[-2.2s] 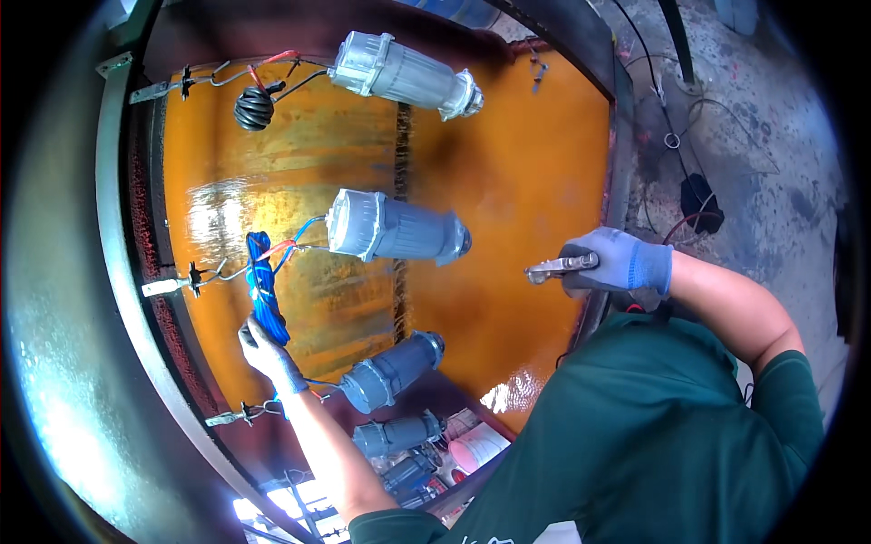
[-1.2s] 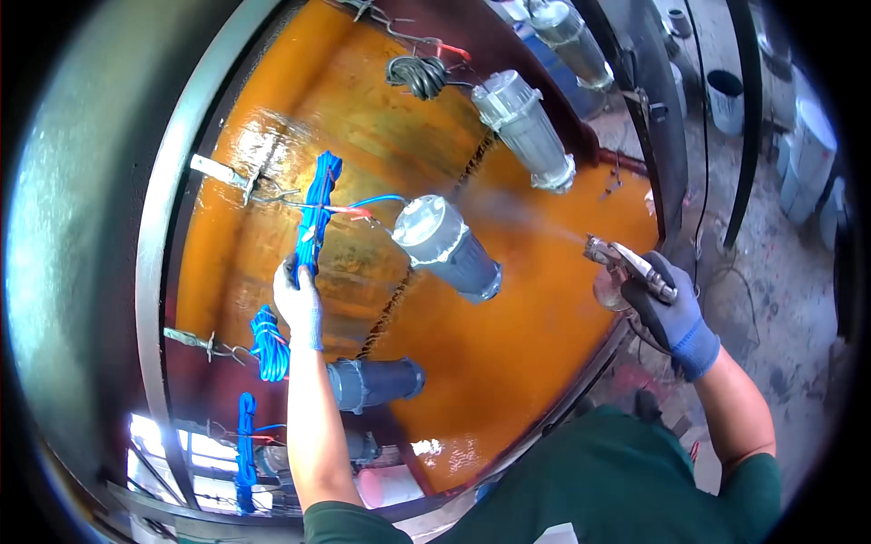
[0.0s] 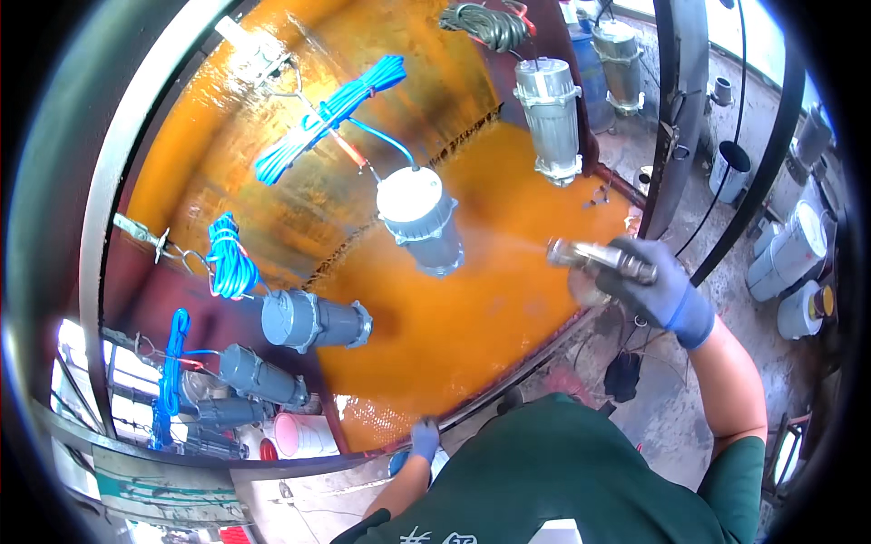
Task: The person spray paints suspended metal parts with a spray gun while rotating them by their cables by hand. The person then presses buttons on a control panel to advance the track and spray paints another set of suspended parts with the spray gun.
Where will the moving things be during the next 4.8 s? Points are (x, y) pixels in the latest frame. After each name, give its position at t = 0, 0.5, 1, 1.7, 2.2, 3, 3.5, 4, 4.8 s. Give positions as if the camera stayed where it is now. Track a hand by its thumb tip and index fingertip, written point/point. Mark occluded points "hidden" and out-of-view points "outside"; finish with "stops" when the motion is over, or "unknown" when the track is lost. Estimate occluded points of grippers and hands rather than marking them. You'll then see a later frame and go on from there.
metal paint spray gun: (593, 261) (590, 174) (513, 200) (542, 214) (564, 266) (563, 245) (532, 226) (526, 166) (528, 170)
left hand: (433, 421)/(432, 422) (450, 459)/(450, 464) (461, 450)/(461, 451) (464, 440)/(464, 440) (398, 331)/(405, 327) (385, 100)/(384, 81) (322, 140)/(334, 117) (293, 171)/(301, 150) (272, 180)/(271, 168)
right hand: (601, 282)/(601, 268) (602, 210)/(600, 182) (527, 219)/(535, 204) (555, 240)/(556, 222) (575, 287)/(578, 263) (561, 273)/(563, 249) (530, 255)/(540, 229) (525, 194)/(534, 176) (535, 189)/(536, 174)

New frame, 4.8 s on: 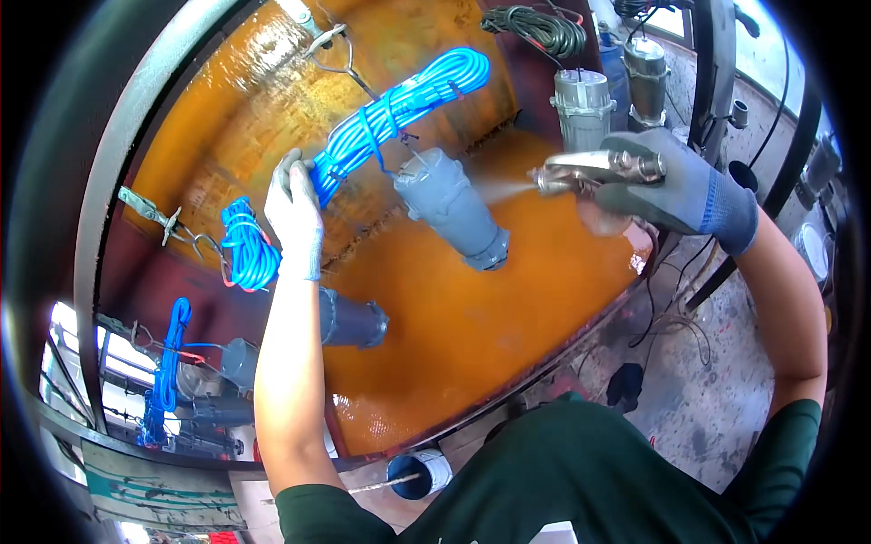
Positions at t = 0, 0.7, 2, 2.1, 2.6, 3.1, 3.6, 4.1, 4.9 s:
metal paint spray gun: (596, 173) (610, 149) (575, 86) (570, 77) (656, 133) (660, 238) (648, 293) (636, 319) (616, 240)
gray metal pump with coiled blue cable: (450, 207) (465, 199) (465, 190) (468, 191) (479, 195) (472, 200) (482, 203) (485, 208) (405, 228)
left hand: (298, 163)/(295, 151) (351, 164)/(320, 128) (313, 172)/(313, 158) (311, 172)/(313, 161) (307, 163)/(311, 160) (295, 151)/(296, 156) (296, 156)/(298, 159) (342, 164)/(329, 130) (323, 192)/(304, 165)
right hand: (603, 193)/(601, 178) (620, 178)/(609, 148) (577, 106)/(584, 100) (572, 104)/(582, 98) (648, 155)/(642, 146) (655, 258)/(653, 239) (646, 316)/(654, 305) (628, 338)/(630, 323) (621, 275)/(624, 241)

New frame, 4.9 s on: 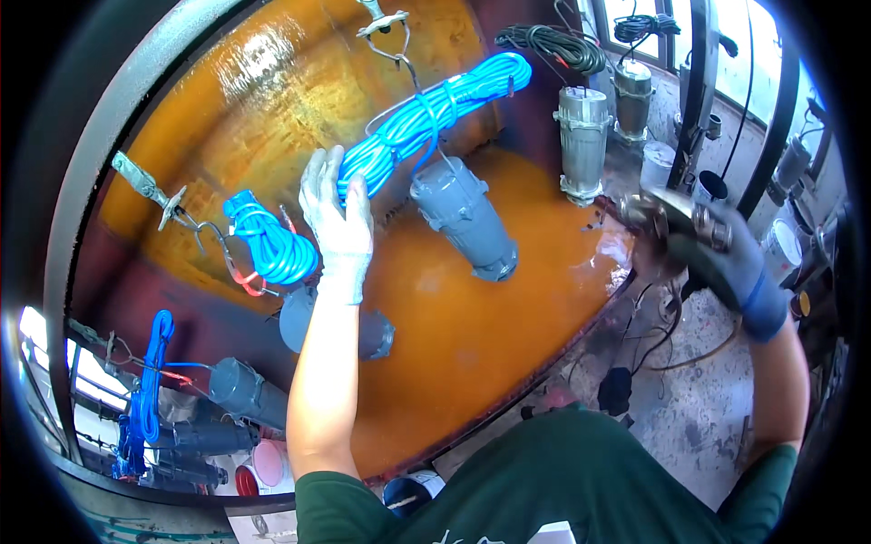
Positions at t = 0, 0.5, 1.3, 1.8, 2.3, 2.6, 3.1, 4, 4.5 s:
metal paint spray gun: (663, 220) (589, 159) (602, 250) (636, 244) (607, 212) (572, 136) (687, 202) (628, 407) (621, 349)
gray metal pump with coiled blue cable: (464, 216) (470, 208) (485, 214) stops
left hand: (360, 181)/(339, 151) (380, 183)/(362, 152) (413, 247)/(406, 200) (466, 422)/(466, 423) (457, 448)/(459, 448) (463, 446)/(463, 443) (458, 468)/(455, 467) (444, 447)/(444, 449) (461, 447)/(458, 448)
right hand: (673, 246)/(665, 223) (582, 183)/(581, 171) (603, 274)/(602, 258) (644, 277)/(632, 236) (616, 254)/(616, 200) (572, 169)/(578, 155) (681, 229)/(678, 207) (625, 418)/(626, 411) (614, 359)/(616, 354)

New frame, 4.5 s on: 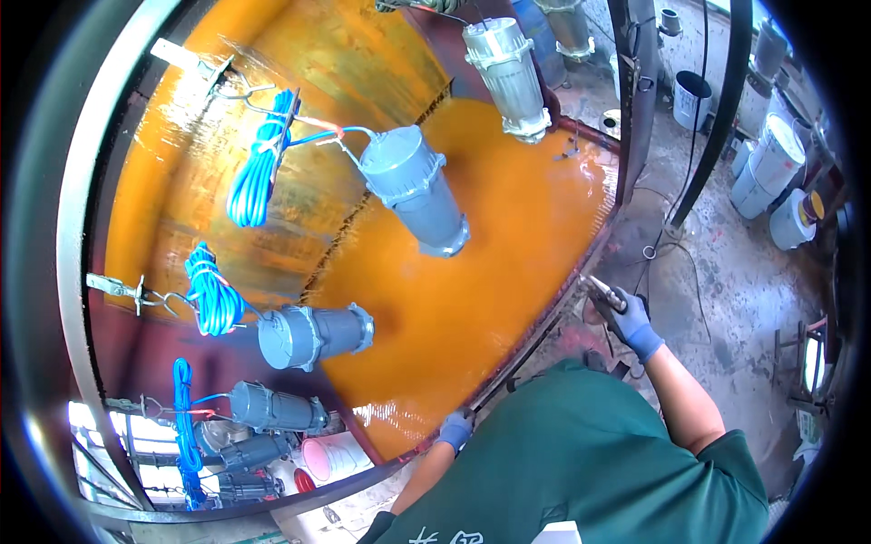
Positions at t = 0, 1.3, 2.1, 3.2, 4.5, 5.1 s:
metal paint spray gun: (604, 294) (683, 349) hidden hidden hidden (644, 392)
left hand: (472, 412)/(471, 413) (497, 440)/(499, 436) (400, 516)/(400, 512) outside (457, 477)/(460, 476) (457, 448)/(460, 445)
right hand: (597, 307)/(601, 299) (677, 372)/(677, 351) (641, 377)/(646, 368) (480, 395)/(481, 379) (594, 370)/(603, 353) (633, 403)/(642, 394)

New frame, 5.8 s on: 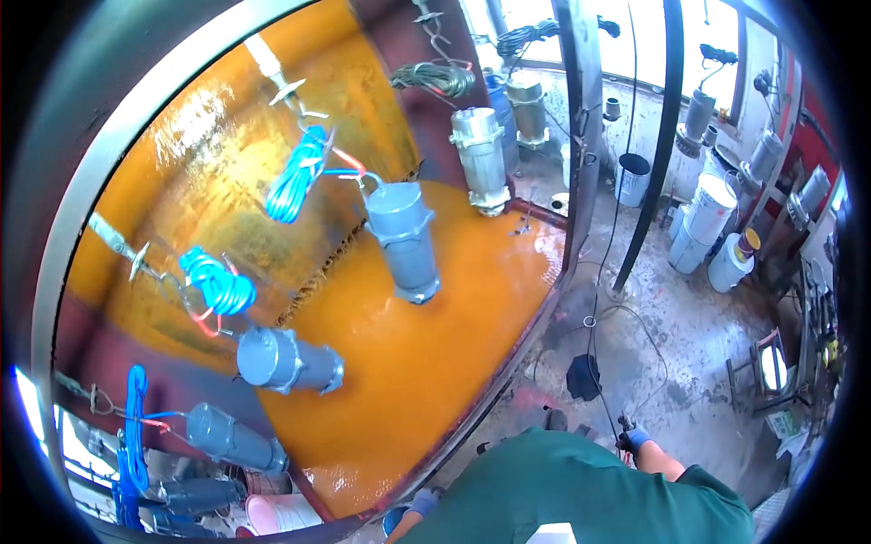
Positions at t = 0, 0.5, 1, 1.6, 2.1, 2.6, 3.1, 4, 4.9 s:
metal paint spray gun: (626, 432) (637, 411) (644, 423) (650, 426) (645, 438) (644, 426) (645, 419) (622, 333) (601, 282)
left hand: (442, 492)/(441, 489) (456, 437)/(449, 441) (461, 424)/(456, 424) (481, 422)/(477, 418) (485, 419)/(477, 414) (484, 421)/(474, 417) (483, 432)/(473, 428) (497, 127)/(501, 98) (422, 114)/(417, 82)
right hand: (614, 440)/(620, 433) (629, 422)/(634, 413) (636, 433)/(642, 424) (638, 439)/(643, 429) (635, 450)/(641, 445) (635, 438)/(641, 433) (636, 431)/(641, 423) (620, 341)/(619, 340) (602, 295)/(598, 286)

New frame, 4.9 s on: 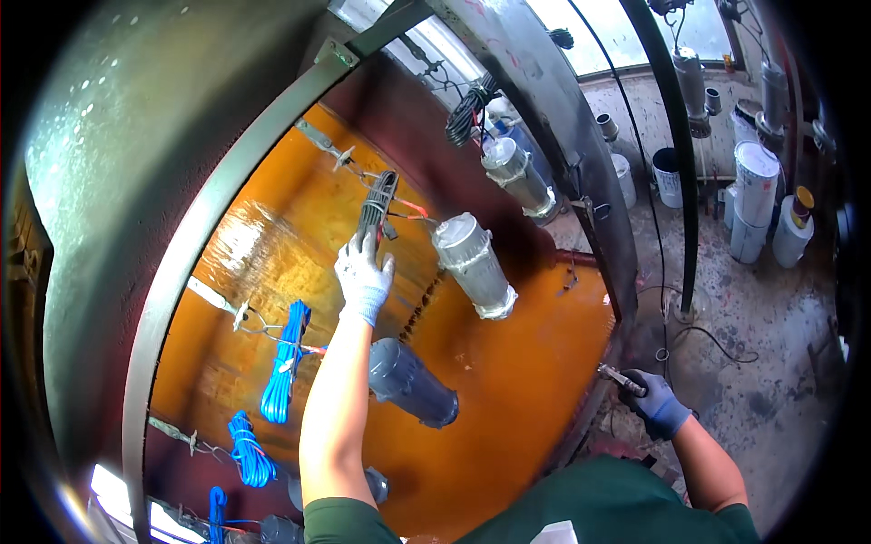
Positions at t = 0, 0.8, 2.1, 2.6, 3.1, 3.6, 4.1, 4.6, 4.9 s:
metal paint spray gun: (622, 381) (615, 358) (596, 370) (588, 384) (600, 362) (577, 364) (591, 334) (590, 338) (588, 343)
silver metal pump with coiled black cable: (474, 265) (467, 272) (451, 287) (449, 283) (458, 279) (462, 283) (460, 280) (466, 271) (467, 273)
left hand: (388, 258)/(370, 228) (373, 233)/(362, 213) (434, 159)/(419, 144) (436, 176)/(428, 169) (423, 196)/(424, 191) (430, 230)/(435, 202) (386, 258)/(384, 251) (340, 234)/(340, 226) (349, 234)/(350, 233)
right hand: (623, 398)/(620, 385) (609, 373)/(615, 365) (596, 382)/(603, 378) (586, 404)/(589, 395) (595, 374)/(601, 373) (579, 378)/(588, 371) (587, 350)/(593, 347) stops

